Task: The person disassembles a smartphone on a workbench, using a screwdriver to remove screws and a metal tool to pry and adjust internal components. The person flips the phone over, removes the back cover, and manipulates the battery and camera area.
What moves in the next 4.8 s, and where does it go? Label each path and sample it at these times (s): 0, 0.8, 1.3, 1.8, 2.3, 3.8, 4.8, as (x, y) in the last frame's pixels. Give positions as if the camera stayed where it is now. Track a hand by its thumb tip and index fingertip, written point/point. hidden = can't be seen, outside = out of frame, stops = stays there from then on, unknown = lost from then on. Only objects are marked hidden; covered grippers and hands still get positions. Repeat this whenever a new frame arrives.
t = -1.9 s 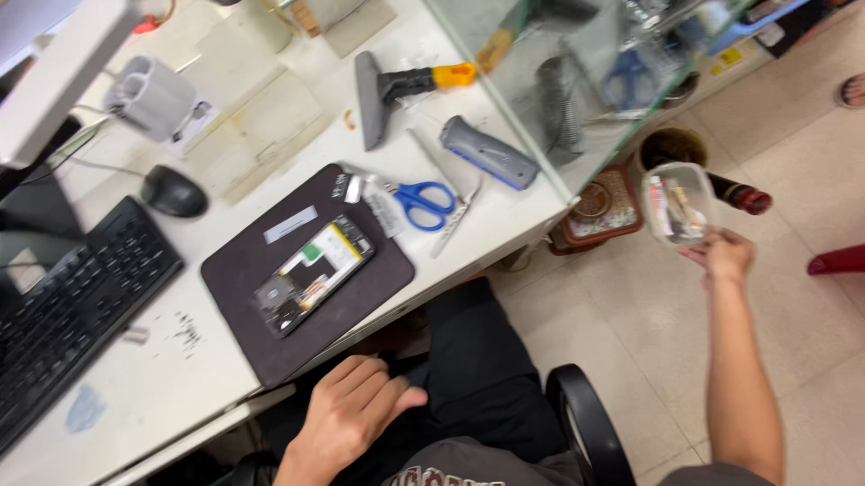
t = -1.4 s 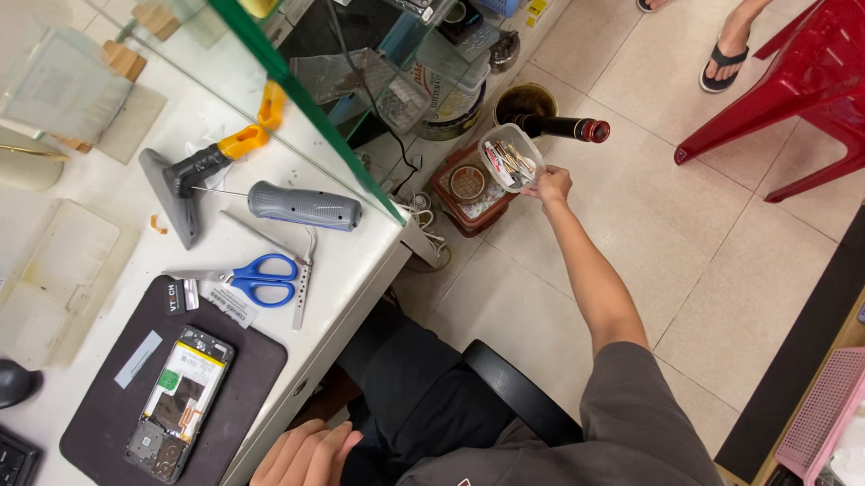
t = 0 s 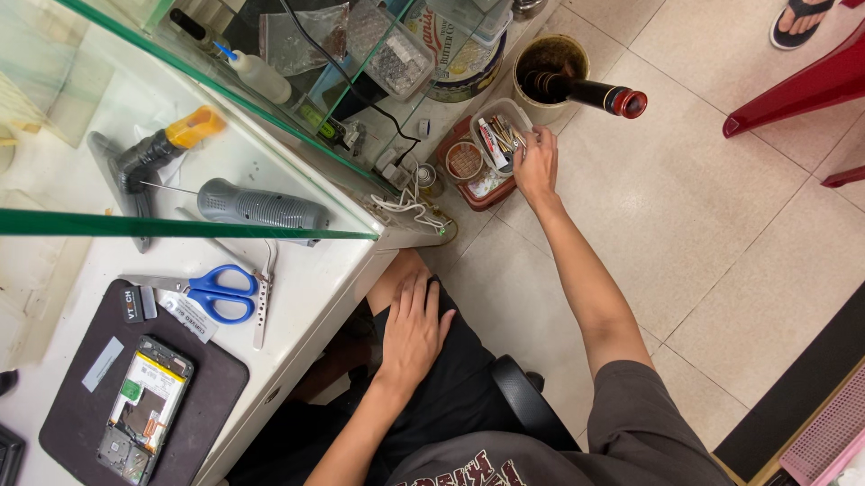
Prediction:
red and white glue tube: (491, 143) (492, 135) (492, 135) (492, 135) (502, 121) hidden hidden
left hand: (452, 310)/(432, 281) (467, 317)/(437, 293) (458, 312)/(427, 294) (464, 321)/(435, 304) (462, 319)/(435, 306) (360, 466)/(342, 444) outside
right hand: (520, 147)/(523, 133) (518, 139)/(514, 128) (517, 135)/(513, 124) (497, 150)/(515, 120) (508, 139)/(516, 120) (519, 176)/(527, 170) (256, 323)/(269, 298)

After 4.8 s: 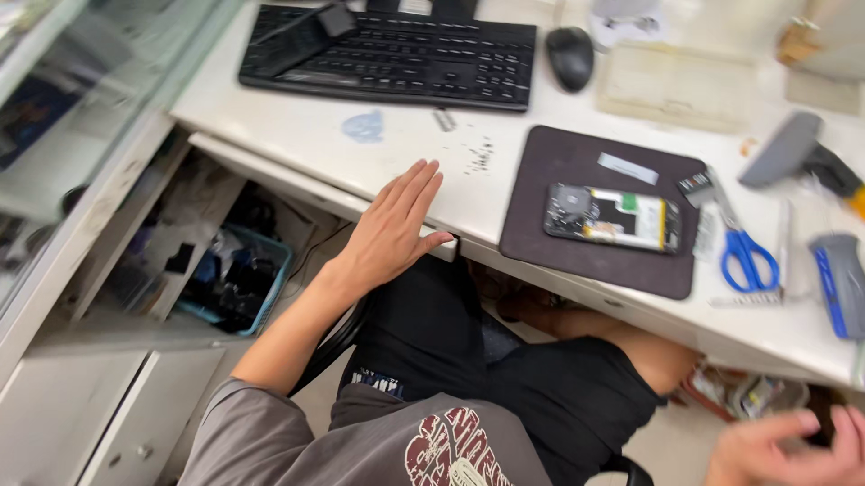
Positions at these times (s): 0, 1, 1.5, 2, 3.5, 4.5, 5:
left hand: (449, 235)/(434, 175) (405, 255)/(427, 238) (380, 223)/(378, 223) (403, 210)/(408, 201) (112, 415)/(115, 408) (268, 298)/(248, 303) (569, 358)/(593, 296)
right hand: (816, 415)/(834, 417) (732, 411)/(740, 402) (706, 427)/(710, 424) (693, 376)/(689, 367) (490, 280)/(478, 273) (494, 329)/(486, 320) (761, 460)/(769, 449)

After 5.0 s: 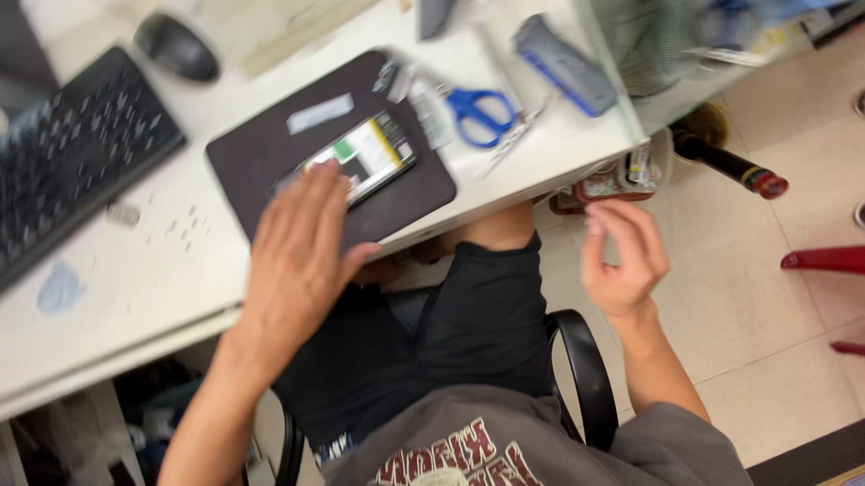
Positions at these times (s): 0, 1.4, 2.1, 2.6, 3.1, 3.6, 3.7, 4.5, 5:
red and white glue tube: hidden (683, 167) (717, 159) (714, 160) (722, 157) (730, 154) stops
blue, white and yellow glue tube: hidden hidden (689, 176) (666, 162) (646, 166) (693, 164) stops
left hand: (375, 250)/(342, 181) (648, 268)/(670, 245) (647, 263)/(665, 241) stops
right hand: (599, 219)/(595, 207) (653, 184)/(662, 181) (678, 178)/(689, 163) (673, 177)/(681, 167) (645, 190)/(657, 174) (673, 176)/(677, 174) (677, 176)/(678, 176) (639, 192)/(643, 187) (666, 176)/(671, 178)

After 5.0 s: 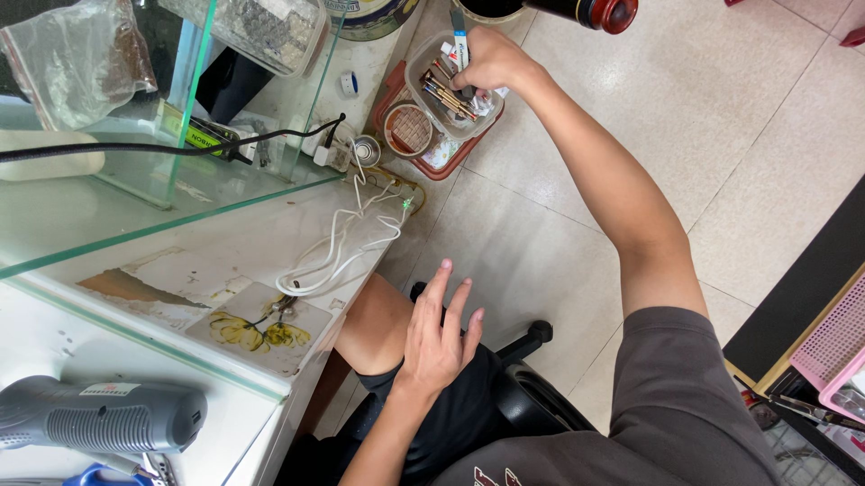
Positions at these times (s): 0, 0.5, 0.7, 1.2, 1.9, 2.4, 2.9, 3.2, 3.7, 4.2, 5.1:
blue, white and yellow glue tube: (461, 45) (461, 41) (468, 33) (415, 66) (415, 66) (415, 66) hidden hidden hidden hidden hidden
silver craft knife: (109, 449) (109, 449) (109, 449) (109, 449) (109, 449) (109, 449) (109, 449) (109, 449) (109, 449) (7, 421) (32, 484)
left hand: (478, 306)/(465, 280) (479, 305)/(464, 279) (479, 307)/(464, 280) (475, 307)/(460, 281) (413, 480)/(395, 474) outside outside outside outside outside outside
right hand: (453, 86)/(464, 76) (456, 78)/(469, 66) (460, 67)/(473, 55) (460, 77)/(464, 69) (430, 100)/(430, 68) outside outside outside outside outside outside

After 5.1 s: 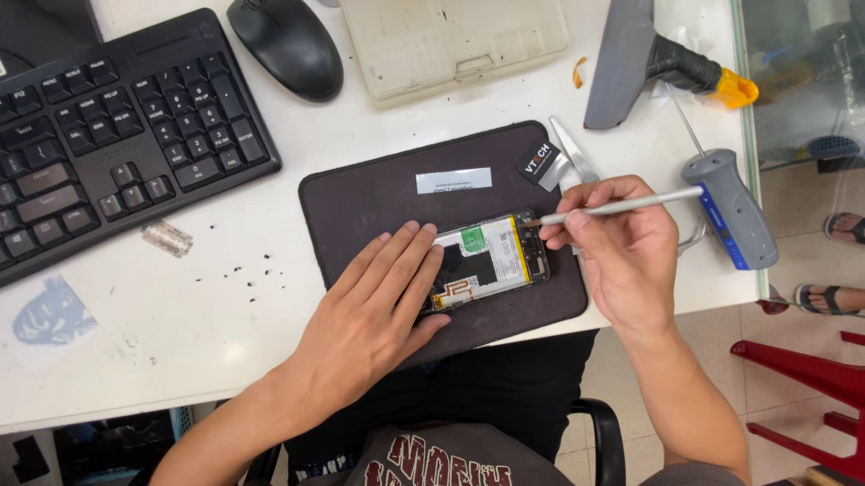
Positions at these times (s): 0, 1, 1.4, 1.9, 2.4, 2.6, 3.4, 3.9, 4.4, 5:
silver craft knife: (615, 207) (595, 200) (595, 198) (593, 195) (590, 195) (581, 194) (582, 194) (583, 194) (578, 187) (576, 191)
opened smartphone with exposed battery: (473, 263) (473, 248) (471, 245) stops
left hand: (444, 318)/(432, 248) (446, 301)/(435, 225) (443, 299)/(433, 223) unknown
right hand: (575, 216)/(591, 201) (543, 196)/(547, 185) (537, 193)/(539, 184) (540, 188)/(538, 184) (530, 194)/(532, 185) (524, 194)/(526, 188) (527, 189)/(528, 185) stops

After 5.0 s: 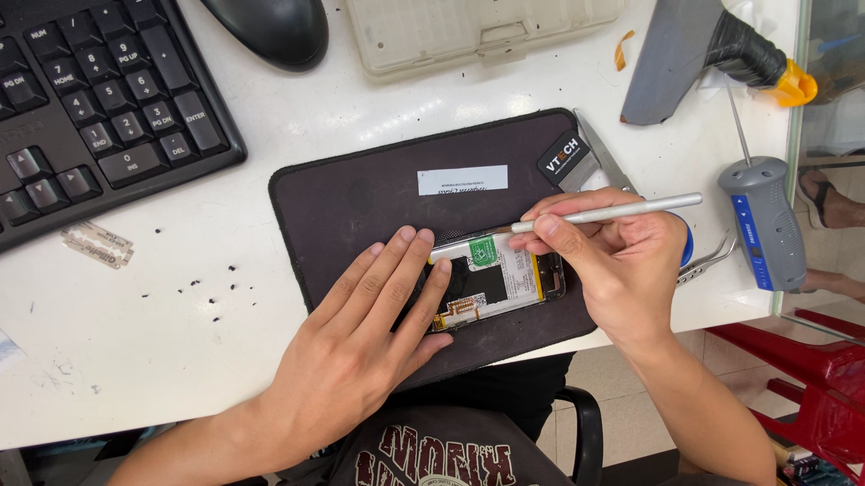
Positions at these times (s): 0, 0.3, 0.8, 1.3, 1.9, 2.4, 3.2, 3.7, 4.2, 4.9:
silver craft knife: (597, 215) (605, 210) (608, 207) (634, 237) (583, 249) (570, 238) (564, 232) (567, 222) (602, 215) (605, 200)
opened smartphone with exposed battery: (478, 279) (480, 280) (483, 282) (473, 360) (461, 366) (455, 383) (467, 364) (471, 361) (471, 361) (478, 295)
right hand: (546, 221)/(545, 218) (555, 212)/(550, 208) (563, 208)/(557, 204) (583, 231)/(581, 217) (555, 259)/(543, 259) (530, 250)/(524, 247) (521, 243)/(517, 243) (537, 233)/(519, 246) (576, 220)/(552, 234) (549, 214)/(687, 130)

